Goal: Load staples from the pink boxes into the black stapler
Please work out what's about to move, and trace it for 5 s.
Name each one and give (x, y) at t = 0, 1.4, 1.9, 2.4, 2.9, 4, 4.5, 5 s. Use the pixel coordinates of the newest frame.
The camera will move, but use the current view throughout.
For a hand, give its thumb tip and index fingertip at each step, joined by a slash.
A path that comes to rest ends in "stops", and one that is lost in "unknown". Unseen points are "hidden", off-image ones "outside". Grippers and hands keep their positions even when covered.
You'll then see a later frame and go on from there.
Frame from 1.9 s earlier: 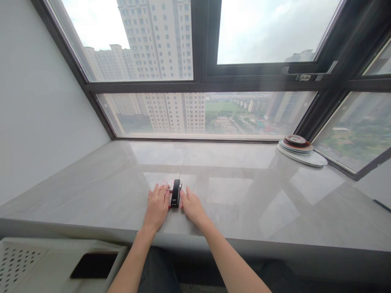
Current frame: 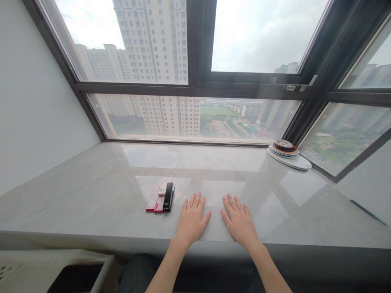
black stapler: (168, 197) (168, 197) (168, 197) (167, 196) (205, 205) (215, 197) stops
pink staple box: (159, 205) (159, 205) (159, 205) (159, 205) (159, 205) (159, 205) (190, 217) (218, 215)
right hand: (224, 212)/(224, 197) (224, 212)/(224, 197) (223, 210)/(224, 197) (164, 196)/(173, 181) (206, 199)/(200, 188) (242, 194)/(236, 192) (217, 216)/(215, 218) (226, 211)/(229, 213)

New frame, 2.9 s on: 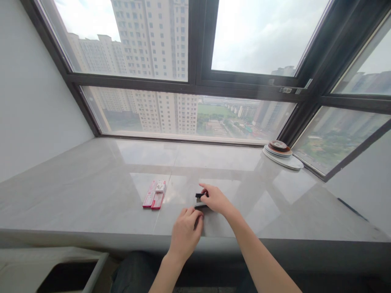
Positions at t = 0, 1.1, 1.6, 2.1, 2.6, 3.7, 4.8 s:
black stapler: (203, 202) (212, 194) (211, 195) (211, 195) (211, 195) (208, 198) (208, 201)
pink staple box: (157, 201) (157, 201) (188, 214) (215, 212) (206, 213) (211, 213) (211, 213)
left hand: (200, 217)/(205, 219) (190, 205)/(191, 197) (188, 218)/(191, 208) (204, 218)/(206, 202) (203, 219)/(205, 201) (197, 206)/(195, 200) (197, 207)/(195, 200)
right hand: (204, 196)/(198, 185) (238, 192)/(233, 189) (215, 212)/(212, 215) (223, 208)/(226, 210) (212, 210)/(211, 210) (206, 201)/(205, 200) (217, 194)/(216, 190)

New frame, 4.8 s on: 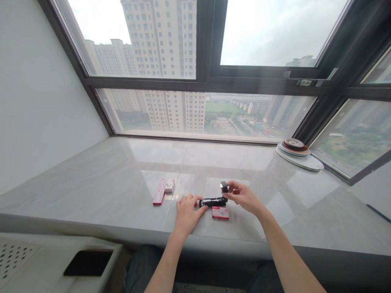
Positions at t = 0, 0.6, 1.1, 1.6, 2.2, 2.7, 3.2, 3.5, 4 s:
black stapler: (216, 200) (220, 198) (228, 205) (224, 204) (220, 204) (221, 204) (220, 204) (220, 203) (270, 195)
pink staple box: (221, 213) (221, 213) (211, 209) (217, 213) (217, 213) (217, 213) (217, 213) hidden hidden
pink staple box: (158, 198) (158, 198) (158, 198) (159, 196) (204, 207) (262, 202) stops
pink staple box: (162, 186) (162, 186) (162, 186) (162, 186) (162, 186) (162, 186) (163, 200) (203, 206) (263, 197)
left hand: (206, 206)/(204, 199) (206, 211)/(217, 203) (206, 218)/(211, 197) (165, 196)/(156, 192) (207, 218)/(204, 200) (202, 200)/(203, 184) (165, 208)/(164, 194) (205, 218)/(204, 199) (205, 205)/(203, 189)
right hand: (226, 194)/(225, 190) (222, 197)/(222, 194) (229, 203)/(224, 199) unknown

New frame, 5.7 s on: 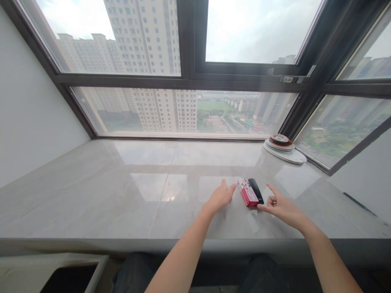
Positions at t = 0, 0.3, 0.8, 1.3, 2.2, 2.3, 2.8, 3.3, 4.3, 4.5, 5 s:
black stapler: (256, 192) (256, 192) (256, 192) (256, 192) (256, 192) (256, 192) (256, 192) (256, 192) (256, 192) (240, 193) (202, 196)
pink staple box: (249, 200) (249, 200) (249, 200) (249, 200) (249, 200) (249, 200) (249, 200) (249, 200) (249, 200) (233, 202) (198, 197)
pink staple box: (250, 195) (250, 195) (250, 195) (250, 195) (250, 195) (250, 195) (250, 195) (250, 195) (250, 195) (234, 196) (186, 198)
small white patterned box: (243, 184) (243, 184) (243, 184) (243, 184) (243, 184) (243, 184) (243, 184) (243, 184) (243, 184) (228, 185) (183, 186)
left hand: (235, 186)/(228, 182) (200, 207)/(203, 199) (192, 214)/(193, 198) (192, 214)/(193, 198) unknown
right hand: (258, 204)/(265, 186) (215, 214)/(213, 197) unknown

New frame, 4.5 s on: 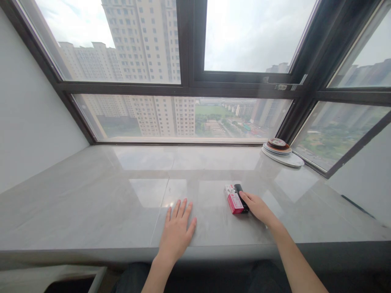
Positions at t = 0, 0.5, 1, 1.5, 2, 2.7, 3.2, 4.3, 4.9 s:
black stapler: (241, 198) (204, 202) (214, 207) (213, 207) (220, 207) (210, 205) stops
pink staple box: hidden hidden (181, 208) (181, 208) (194, 207) (205, 222) (203, 222) (196, 222) (204, 223)
pink staple box: (235, 207) (200, 203) (169, 199) (166, 196) stops
pink staple box: (236, 201) (188, 204) (167, 196) (158, 211) (154, 216) stops
small white patterned box: (230, 190) (188, 192) (188, 184) stops
left hand: (194, 220)/(194, 204) (192, 206)/(183, 192) (171, 196)/(167, 192) (166, 210)/(161, 204) (192, 213)/(191, 204) (196, 230)/(197, 213) (197, 229)/(197, 219) (194, 230)/(195, 220) (196, 221)/(195, 229)
right hand: (241, 194)/(239, 203) (205, 196)/(204, 196) (216, 202)/(214, 201) (215, 202)/(214, 200) (224, 211)/(222, 201) (223, 190)/(217, 189) (209, 217)/(214, 225) (197, 225)/(198, 228) (215, 219)/(219, 229)

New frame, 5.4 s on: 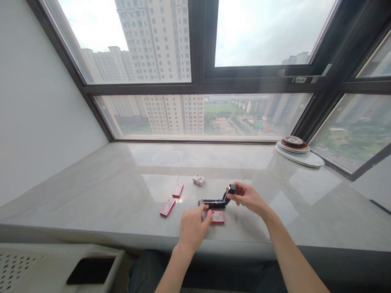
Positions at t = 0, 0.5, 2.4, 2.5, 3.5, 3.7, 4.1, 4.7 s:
black stapler: (220, 202) (211, 202) (174, 196) stops
small white patterned box: (199, 180) (199, 180) (169, 189) (168, 189) stops
left hand: (210, 211)/(209, 209) (220, 224)/(220, 218) (169, 196)/(173, 189) (169, 195)/(172, 188) (215, 212)/(213, 197) (215, 212)/(214, 197) unknown
right hand: (230, 195)/(228, 193) (210, 203)/(211, 200) unknown

